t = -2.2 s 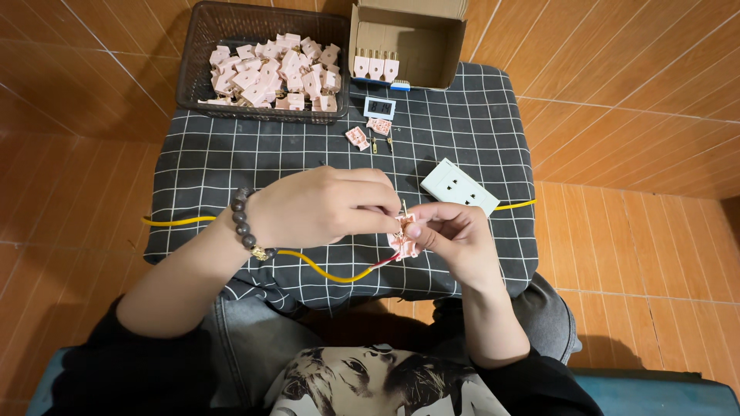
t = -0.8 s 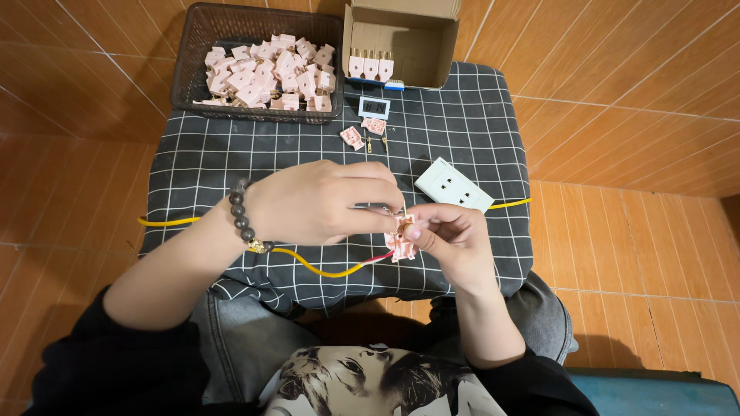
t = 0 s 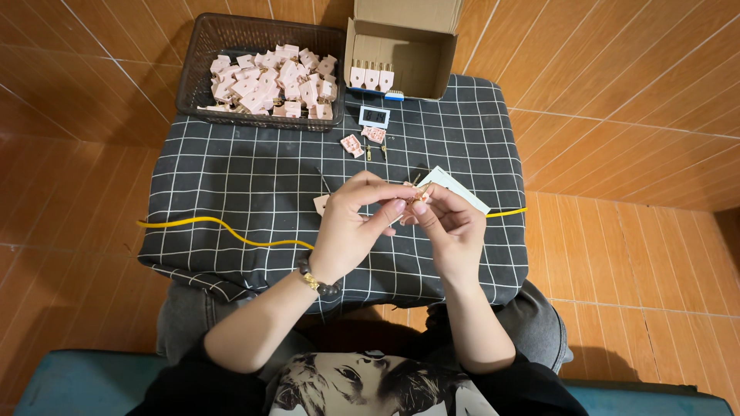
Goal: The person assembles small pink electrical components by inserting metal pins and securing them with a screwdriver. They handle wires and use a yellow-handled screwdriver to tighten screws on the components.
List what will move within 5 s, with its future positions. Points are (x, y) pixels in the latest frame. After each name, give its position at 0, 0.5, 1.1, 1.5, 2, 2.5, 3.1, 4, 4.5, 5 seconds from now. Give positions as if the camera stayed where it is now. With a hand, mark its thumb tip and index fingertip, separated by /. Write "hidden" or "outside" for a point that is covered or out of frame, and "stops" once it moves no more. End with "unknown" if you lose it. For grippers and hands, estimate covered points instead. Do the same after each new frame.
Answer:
pink plug body with brass pins: (417, 201) (418, 196) (419, 193) (420, 192) (414, 192) (427, 190) (426, 199) (418, 226) stops
yellow cable: (272, 244) (271, 243) (274, 243) (277, 242) (276, 238) (281, 231) (287, 244) (345, 257) (319, 252) (320, 253)
left hand: (405, 204)/(413, 188) (410, 199)/(412, 190) (413, 198)/(414, 182) (409, 196)/(407, 181) (408, 193)/(391, 179) (422, 215)/(422, 196) (414, 229)/(395, 198) (413, 215)/(432, 220) (399, 196)/(394, 203) (404, 193)/(398, 202)
right hand: (412, 202)/(415, 188) (416, 196)/(417, 187) (418, 194)/(420, 181) (421, 193)/(416, 184) (421, 191)/(411, 173) (437, 193)/(428, 171) (440, 195)/(427, 176) (420, 206)/(405, 207) (420, 210)/(406, 192) (418, 210)/(404, 192)

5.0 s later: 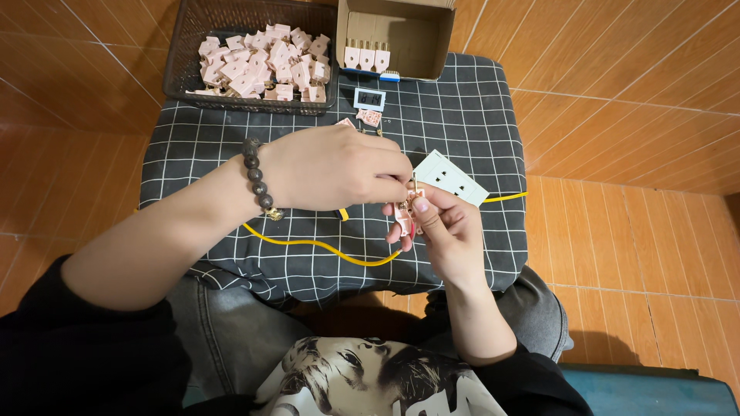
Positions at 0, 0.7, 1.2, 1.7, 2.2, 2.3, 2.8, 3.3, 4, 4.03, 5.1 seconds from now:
pink plug body with brass pins: (408, 213) (411, 214) (423, 195) (425, 197) (419, 208) (418, 208) (436, 194) (435, 195) (441, 194) (441, 194) (436, 189)
pink plug cover: (314, 194) (314, 194) (314, 194) (314, 194) (314, 194) (314, 194) hidden hidden (340, 181) (345, 187) (366, 185)
yellow cable: (312, 243) (311, 242) (272, 234) (273, 235) (272, 238) (272, 238) (316, 226) (304, 229) (311, 231) (318, 231) (280, 230)
left hand: (398, 179)/(392, 189) (397, 209)/(403, 200) (416, 190)/(410, 138) (420, 187)/(407, 176) (420, 195)/(385, 200) (421, 195)/(386, 202) (362, 140)/(356, 137) (326, 203)/(325, 186) (342, 180)/(354, 164) (345, 187)/(358, 170) (392, 207)/(383, 185)
right hand: (414, 198)/(400, 179) (416, 203)/(402, 184) (426, 192)/(418, 173) (436, 199)/(438, 168) (430, 200)/(418, 184) (429, 201)/(416, 186) (450, 192)/(432, 179) (451, 193)/(434, 181) (458, 195)/(445, 179) (459, 195)/(446, 179) (455, 189)/(445, 170)

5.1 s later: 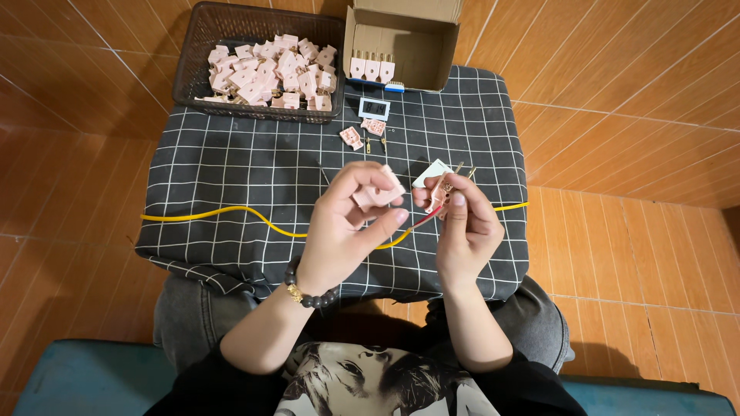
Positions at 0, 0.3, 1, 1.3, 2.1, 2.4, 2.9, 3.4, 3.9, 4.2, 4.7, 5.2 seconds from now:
pink plug body with brass pins: (442, 195) (442, 195) (443, 209) (444, 210) (440, 206) (436, 217) (423, 221) (429, 192) (432, 190) (432, 194) (431, 197) (431, 203)
pink plug cover: (379, 190) (404, 207) (432, 207) (433, 207) (428, 206) (423, 217) (413, 221) (426, 191) (435, 191) (434, 195) (435, 199) (431, 207)
yellow cable: (289, 233) (290, 235) (290, 237) (292, 237) (285, 232) (282, 230) (280, 226) (283, 223) stops
left hand: (400, 212)/(392, 190) (418, 215)/(416, 183) (446, 221)/(441, 194) (436, 222)/(435, 193) (423, 221)/(431, 205) (414, 233)/(421, 213) (404, 241)/(412, 219) (420, 219)/(436, 192) (420, 218)/(407, 200) (417, 219)/(410, 205) (404, 222)/(416, 210) (413, 223)/(402, 190)
right hand: (460, 196)/(451, 177) (458, 195)/(449, 177) (455, 208)/(447, 187) (451, 213)/(450, 183) (434, 217)/(441, 179) (424, 238)/(447, 193) (411, 241)/(435, 204) (432, 201)/(424, 176) (439, 192)/(426, 176) (441, 195)/(426, 180) (442, 193)/(422, 185) (430, 205)/(439, 177)

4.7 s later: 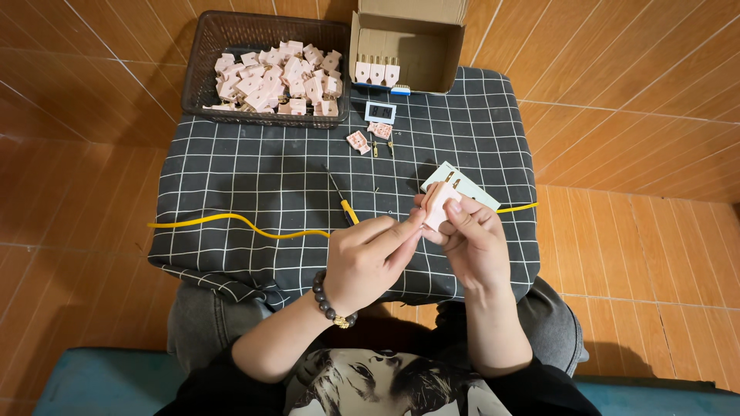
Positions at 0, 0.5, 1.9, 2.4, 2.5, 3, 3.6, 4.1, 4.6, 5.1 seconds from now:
pink plug body with brass pins: (439, 205) (440, 211) (445, 241) (436, 272) (432, 262) (467, 197) (450, 201) (434, 205) (432, 202) (424, 207)
pink plug cover: (443, 207) (440, 215) (445, 248) (434, 279) (431, 269) (470, 199) (453, 203) (438, 207) (432, 204) (423, 209)
yellow cable: (295, 233) (292, 228) (287, 243) (283, 245) (283, 246) (322, 232) (331, 239) (324, 247) (283, 236) (282, 234)
left hand: (412, 230)/(424, 219) (422, 232)/(409, 198) (419, 270)/(411, 214) (431, 287)/(450, 251) (426, 276)/(447, 243) (368, 169)/(374, 165) (374, 186)/(376, 188) (392, 155)/(401, 150) (419, 216)/(421, 219) (421, 217)/(412, 194)
right hand: (450, 200)/(430, 191) (438, 213)/(447, 183) (442, 259)/(434, 232) (425, 282)/(429, 258) (423, 276)/(426, 252) (478, 197)/(463, 179) (460, 197)/(445, 177) (440, 203)/(429, 182) (429, 208)/(430, 186) (423, 213)/(429, 190)

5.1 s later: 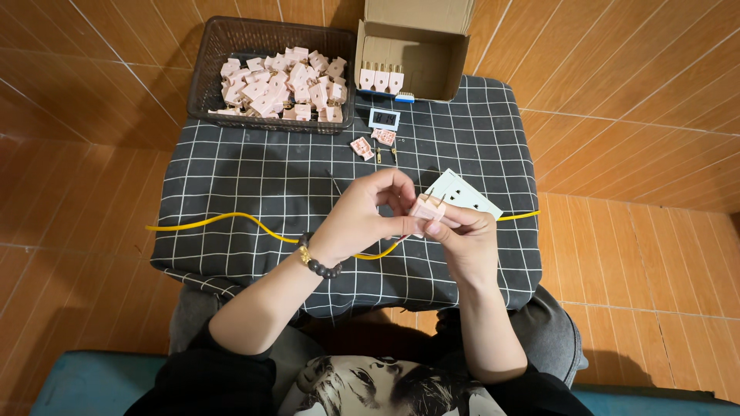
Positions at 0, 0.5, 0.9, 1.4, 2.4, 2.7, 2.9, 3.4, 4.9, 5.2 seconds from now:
pink plug body with brass pins: (427, 214) (428, 221) (424, 224) (436, 218) (446, 212) (441, 201) (442, 201) (437, 200) (441, 196) (441, 195)
pink plug cover: (425, 216) (430, 224) (427, 226) (439, 220) (448, 214) (443, 204) (445, 203) (439, 203) (444, 199) (442, 197)
yellow-handled screwdriver: (335, 184) (335, 184) (335, 184) (335, 184) (335, 184) (335, 184) (335, 184) (357, 203) (415, 285) (418, 271)
yellow cable: (283, 239) (288, 246) (289, 251) (284, 248) (291, 239) (288, 232) (317, 242) (317, 243) (303, 237) (301, 231)
left hand: (425, 224)/(416, 201) (399, 227)/(396, 223) (394, 224)/(396, 229) (412, 204)/(419, 191) (439, 226)/(443, 178) (420, 194)/(419, 161) (362, 198)/(375, 191) (346, 208)/(348, 196) (420, 278)/(391, 263) (416, 254)/(401, 258)
right hand: (426, 220)/(431, 197) (423, 219)/(428, 199) (420, 224)/(425, 204) (433, 214)/(434, 195) (449, 211)/(451, 194) (444, 202)/(449, 187) (441, 199)/(446, 183) (445, 199)/(437, 188) (447, 201)/(439, 189) (442, 196)/(449, 185)

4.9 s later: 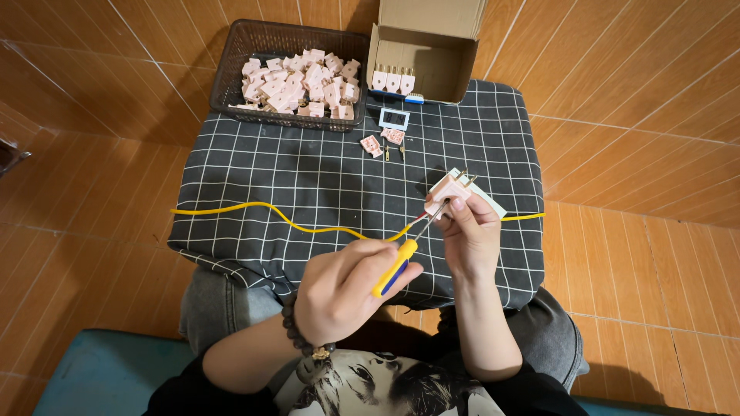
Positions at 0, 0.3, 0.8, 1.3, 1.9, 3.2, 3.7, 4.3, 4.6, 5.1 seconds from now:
pink plug body with brass pins: (447, 196) (447, 195) (445, 193) (444, 189) (443, 194) (445, 198) (441, 193) (437, 192) (434, 195) (431, 198)
pink plug cover: (450, 199) (448, 197) (446, 195) (445, 190) (444, 196) (446, 199) (442, 194) (441, 194) (436, 199) (432, 202)
yellow-handled screwdriver: (406, 250) (402, 240) (390, 234) (396, 205) (401, 207) (421, 208) (407, 222) (336, 145) (354, 198) (350, 208)
yellow cable: (312, 230) (311, 224) (311, 230) (310, 229) (311, 231) (310, 232) (309, 231) (318, 230) (324, 217) (311, 218)
left hand: (421, 269)/(393, 252) (418, 245)/(404, 248) (414, 234)/(449, 198) (433, 221)/(460, 183) (454, 234)/(414, 185) (427, 228)/(498, 219) (402, 223)/(449, 188) (331, 143)/(331, 137) (351, 199)/(354, 192) (427, 282)/(432, 279)
right hand: (453, 201)/(445, 190) (448, 196)/(455, 186) (450, 195)/(453, 186) (449, 196)/(444, 191) (447, 192)/(443, 184) (452, 191)/(445, 194) (444, 195)/(441, 190) (451, 191)/(442, 183) (436, 202)/(442, 188) (438, 205)/(449, 194)

